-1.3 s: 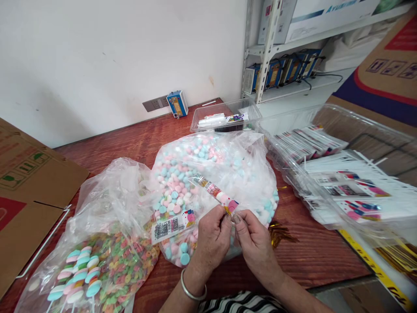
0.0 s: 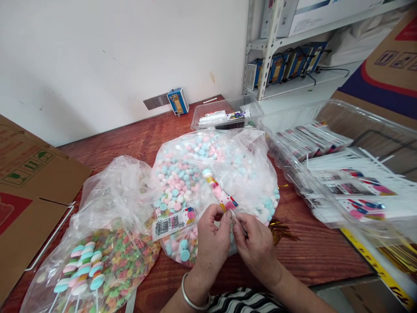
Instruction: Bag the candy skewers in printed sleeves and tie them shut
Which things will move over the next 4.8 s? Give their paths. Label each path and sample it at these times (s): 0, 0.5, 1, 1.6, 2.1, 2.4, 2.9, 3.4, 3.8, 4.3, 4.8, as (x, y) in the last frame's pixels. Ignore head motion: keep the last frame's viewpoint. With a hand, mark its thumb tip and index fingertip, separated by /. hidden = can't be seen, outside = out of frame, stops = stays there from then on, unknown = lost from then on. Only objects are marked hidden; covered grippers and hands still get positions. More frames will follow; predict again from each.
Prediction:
candy skewer in printed sleeve: (219, 191) (222, 191) (217, 196) (215, 201) (215, 201) (213, 199) (222, 195) (217, 197) (217, 196) (230, 198) (242, 205)
left hand: (229, 211)/(229, 220) (227, 213)/(231, 211) (235, 213)/(234, 212) (232, 217)/(236, 207) (231, 218)/(237, 225) (230, 215)/(237, 214) (235, 213)/(237, 204) (233, 213)/(239, 211) (233, 212)/(240, 215) (236, 219)/(237, 229) (246, 223)/(246, 234)
right hand: (235, 221)/(233, 219) (238, 217)/(236, 216) (235, 213)/(234, 210) (233, 212)/(223, 215) (238, 233)/(230, 217) (232, 226)/(223, 220) (233, 214)/(232, 220) (234, 218)/(234, 231) (235, 228)/(232, 237) (245, 217)/(237, 216) (245, 202)/(230, 209)

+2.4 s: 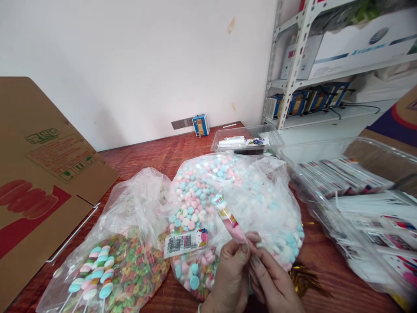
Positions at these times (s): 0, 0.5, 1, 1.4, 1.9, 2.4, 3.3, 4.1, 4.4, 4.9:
candy skewer in printed sleeve: (230, 223) (239, 220) (234, 221) (234, 220) (248, 225) (261, 235) (245, 224) (264, 247) (270, 245) (265, 238)
left hand: (249, 243)/(255, 243) (253, 242)/(255, 232) (251, 242)/(256, 241) (251, 241)/(258, 246) (254, 249)/(255, 261) (265, 255)/(264, 269) (254, 248)/(258, 254) (254, 260)/(253, 276) (249, 259)/(260, 260) (247, 255)/(249, 254)
right hand: (250, 257)/(239, 248) (251, 243)/(249, 250) (251, 248)/(251, 263) (252, 260)/(248, 270) (264, 249)/(255, 246) (265, 231)/(248, 237) (297, 242)/(284, 235) (322, 291)/(310, 282) (330, 297)/(315, 285) (320, 287)/(310, 279)

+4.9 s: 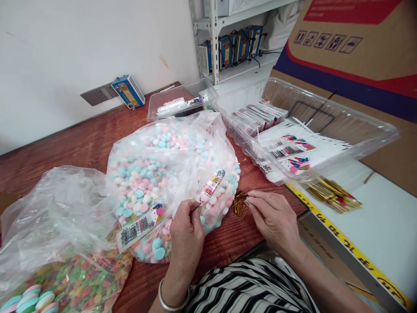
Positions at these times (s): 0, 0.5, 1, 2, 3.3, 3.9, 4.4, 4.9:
candy skewer in printed sleeve: (210, 188) (210, 185) (211, 184) (213, 186) (216, 185) (200, 181) (207, 181) (202, 180)
gold twist tie: hidden hidden hidden (250, 195) (215, 207) (205, 203) (207, 204) (202, 203)
left hand: (198, 209)/(199, 207) (198, 208)/(198, 206) (198, 207)/(198, 204) (201, 209)/(201, 206) (211, 205)/(210, 201) (204, 203)/(203, 199) (206, 203)/(206, 197) unknown
right hand: (250, 202)/(244, 201) (256, 201)/(252, 201) (254, 212)/(253, 216) (258, 206)/(255, 209) (215, 204)/(214, 195) (210, 204)/(206, 195) (213, 205)/(216, 214) (208, 206)/(205, 207)

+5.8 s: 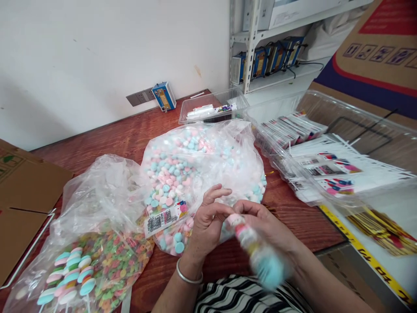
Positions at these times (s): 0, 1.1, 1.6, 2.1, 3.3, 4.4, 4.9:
candy skewer in printed sleeve: (253, 245) (225, 210) outside outside hidden hidden hidden
clear printed sleeve: (166, 218) (166, 218) (166, 218) (162, 219) (156, 211) (163, 213) (168, 212)
right hand: (233, 219)/(238, 221) (231, 234)/(233, 238) (188, 257)/(188, 260) (179, 211)/(176, 204) (174, 201)/(178, 203) (182, 211)/(177, 212) (183, 208)/(179, 211)

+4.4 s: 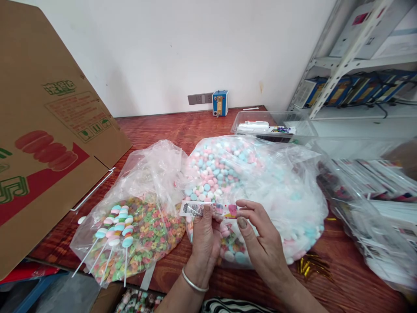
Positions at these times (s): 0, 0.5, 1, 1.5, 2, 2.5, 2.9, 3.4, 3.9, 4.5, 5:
clear printed sleeve: (215, 211) (217, 212) (219, 213) (217, 214) (215, 215) (195, 222) outside (91, 283) (169, 213) (183, 207) (192, 206)
pastel candy skewer: (128, 232) (128, 232) (128, 232) (128, 232) (128, 232) (128, 232) (128, 232) (154, 220) (217, 219) (232, 225) (233, 236)
left hand: (210, 205)/(211, 212) (221, 205)/(218, 213) unknown
right hand: (238, 219)/(230, 217) (235, 216)/(227, 216) (231, 222)/(231, 216) (229, 231)/(228, 223) (231, 230)/(229, 224) (238, 229)/(232, 219) (133, 271)/(138, 274) (163, 244)/(169, 251) (245, 248)/(246, 265) (270, 258)/(269, 258) (275, 261)/(269, 266)

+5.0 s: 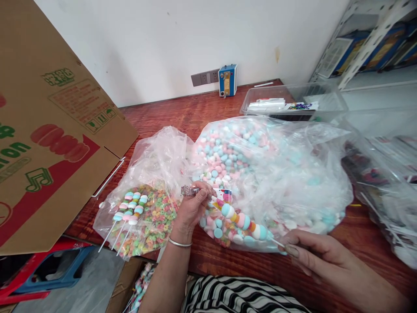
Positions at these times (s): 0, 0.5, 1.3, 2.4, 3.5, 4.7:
clear printed sleeve: (198, 193) (212, 186) (216, 187) (220, 183) (226, 180) (227, 179)
pastel candy skewer: (242, 222) (243, 220) (247, 216) (242, 202) stops
left hand: (207, 190)/(206, 194) (218, 180)/(219, 184) (218, 183)/(222, 187) (232, 178)/(236, 185) (240, 181)/(248, 182) (239, 174)/(241, 181)
right hand: (287, 248)/(280, 252) (278, 246)/(273, 256) (280, 242)/(275, 251) (270, 229)/(265, 244) (263, 224)/(262, 238) (264, 222)/(264, 235)

